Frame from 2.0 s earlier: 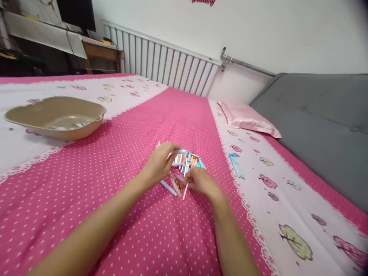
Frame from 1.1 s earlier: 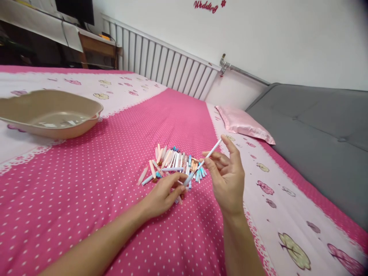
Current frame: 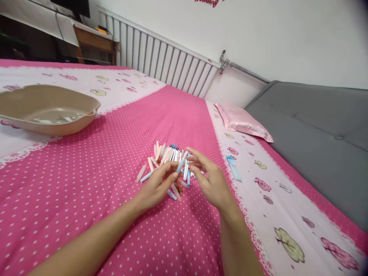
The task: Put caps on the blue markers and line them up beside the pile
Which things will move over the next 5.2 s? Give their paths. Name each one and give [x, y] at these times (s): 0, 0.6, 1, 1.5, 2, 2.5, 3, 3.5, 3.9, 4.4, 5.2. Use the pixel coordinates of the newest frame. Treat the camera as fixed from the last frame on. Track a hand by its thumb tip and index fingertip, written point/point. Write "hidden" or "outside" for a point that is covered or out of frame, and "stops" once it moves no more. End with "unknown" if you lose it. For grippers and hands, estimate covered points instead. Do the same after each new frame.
pale blue marker barrel: [180, 166] [163, 159] [165, 160] [177, 165] [178, 168] [179, 167] [180, 175] [181, 175] [180, 175] [176, 187] [176, 194]
thin white marker refill: [186, 155] [175, 150] [169, 147] [183, 155] [184, 157] [185, 158] [192, 165] hidden hidden hidden hidden
light blue marker cap sleeve: hidden [201, 166] [200, 164] [200, 164] [202, 165] [205, 157] [208, 152] [202, 155] [196, 157] [191, 160] [189, 163]
left hand: [180, 174]/[184, 170] [162, 166]/[165, 163] [164, 166]/[166, 163] [176, 173]/[177, 172] [178, 174]/[178, 172] [177, 175]/[178, 172] [181, 180]/[184, 177] [180, 180]/[184, 175] [181, 179]/[183, 174] [183, 178]/[186, 184] [183, 186]/[183, 187]
right hand: [194, 165]/[187, 150] [208, 169]/[205, 160] [200, 167]/[201, 165] [204, 168]/[201, 167] [204, 171]/[205, 169] [202, 161]/[199, 164] [201, 156]/[199, 154] [196, 160]/[193, 156] [189, 164]/[185, 159] [187, 167]/[183, 162] [181, 171]/[181, 167]

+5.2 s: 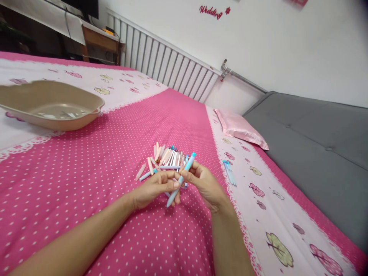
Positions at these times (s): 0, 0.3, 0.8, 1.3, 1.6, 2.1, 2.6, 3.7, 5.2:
pale blue marker barrel: [174, 193] [174, 192] [174, 193] [175, 193] [175, 193] [175, 192] [169, 179] [169, 180] [177, 192]
light blue marker cap sleeve: [189, 164] [187, 162] [188, 162] [187, 163] [186, 161] [185, 164] [175, 154] [176, 155] [190, 168]
left hand: [181, 185]/[181, 187] [180, 180]/[184, 186] [180, 181]/[185, 188] [180, 181]/[184, 188] [180, 180]/[185, 186] [184, 185]/[175, 187] [178, 171]/[171, 171] [179, 172]/[171, 171] [184, 188]/[182, 190]
right hand: [181, 171]/[181, 168] [188, 170]/[184, 155] [191, 163]/[190, 151] [182, 171]/[183, 156] [183, 172]/[181, 158] [176, 174]/[179, 163] [189, 168]/[186, 164] [179, 178]/[178, 172] [202, 155]/[196, 154]

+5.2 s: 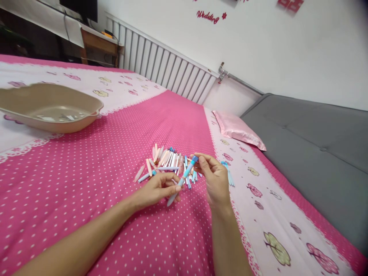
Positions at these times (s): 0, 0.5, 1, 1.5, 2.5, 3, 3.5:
pale blue marker barrel: [175, 193] [175, 191] [169, 166] [185, 158] [233, 175] [231, 175] [231, 176]
light blue marker cap sleeve: [189, 169] [186, 167] [172, 151] [191, 141] [232, 166] [229, 167] [229, 167]
small blue marker end cap: [195, 159] [192, 156] [175, 141] [195, 130] [231, 160] [228, 162] [227, 161]
left hand: [183, 189]/[180, 191] [182, 188]/[179, 189] [172, 170]/[168, 169] [175, 176]/[171, 162] [178, 191]/[181, 180] [178, 191]/[181, 181] [178, 192]/[179, 184]
right hand: [200, 157]/[194, 155] [194, 160]/[194, 149] [166, 182]/[170, 174] [181, 166]/[184, 163] [235, 178]/[236, 180] stops

